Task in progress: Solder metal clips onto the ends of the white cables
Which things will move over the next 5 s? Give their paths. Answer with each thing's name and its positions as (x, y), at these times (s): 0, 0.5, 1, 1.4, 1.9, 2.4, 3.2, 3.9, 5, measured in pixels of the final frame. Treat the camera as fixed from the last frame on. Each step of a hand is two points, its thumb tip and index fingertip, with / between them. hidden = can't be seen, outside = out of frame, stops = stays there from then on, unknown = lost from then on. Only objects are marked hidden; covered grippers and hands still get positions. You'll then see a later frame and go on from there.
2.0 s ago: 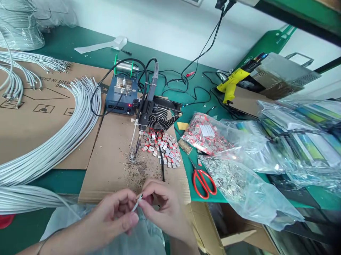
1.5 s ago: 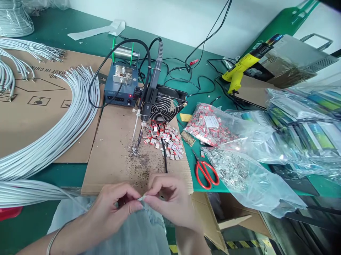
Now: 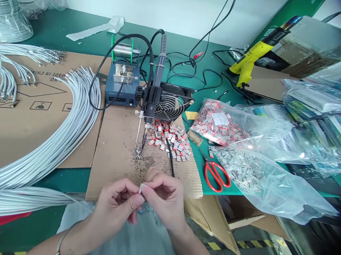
white cable: (140, 191) (115, 217) (117, 226) (136, 194) (138, 194) (126, 215) (103, 195) (110, 185) (111, 185)
metal and red connector clip: hidden hidden hidden hidden hidden hidden (160, 136) (144, 153) (145, 152)
left hand: (146, 194)/(138, 204) (135, 191)/(135, 207) (141, 194)/(138, 211) (137, 195)/(138, 202) (140, 197)/(138, 204) (143, 195)/(134, 204) (127, 163)/(128, 161) (138, 155)/(140, 157) (138, 155)/(140, 157)
right hand: (141, 185)/(146, 197) (142, 191)/(142, 187) (141, 195)/(144, 200) (138, 192)/(141, 190) (139, 192)/(142, 194) (140, 189)/(145, 198) (160, 141)/(158, 142) (143, 154)/(144, 151) (145, 153)/(146, 152)

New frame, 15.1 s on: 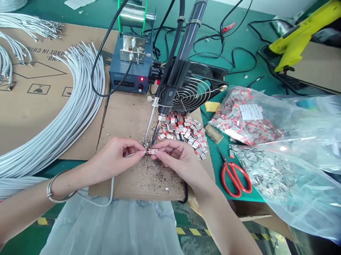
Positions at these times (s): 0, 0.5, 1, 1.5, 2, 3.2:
white cable: (112, 189) (121, 201) (138, 193) (135, 202) (123, 218) (150, 173)
metal and red connector clip: (153, 152) (152, 158) (154, 164) (154, 166) (154, 164) (156, 163)
black solder feed tube: (110, 28) (110, 28) (84, 49) (80, 52) (71, 59) hidden
left hand: (144, 153)/(146, 157) (136, 164)/(140, 157) (87, 60)/(93, 62) unknown
right hand: (153, 151)/(152, 148) (150, 156)/(151, 156) (151, 160)/(154, 160) (151, 161)/(152, 160) (153, 161)/(153, 160) (154, 159)/(155, 159)

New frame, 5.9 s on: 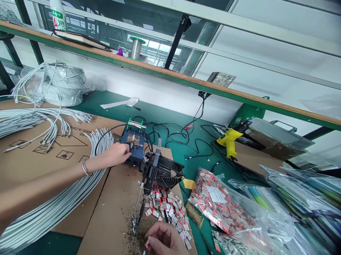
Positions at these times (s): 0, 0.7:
left hand: (131, 155)/(126, 154) (125, 174)/(114, 180)

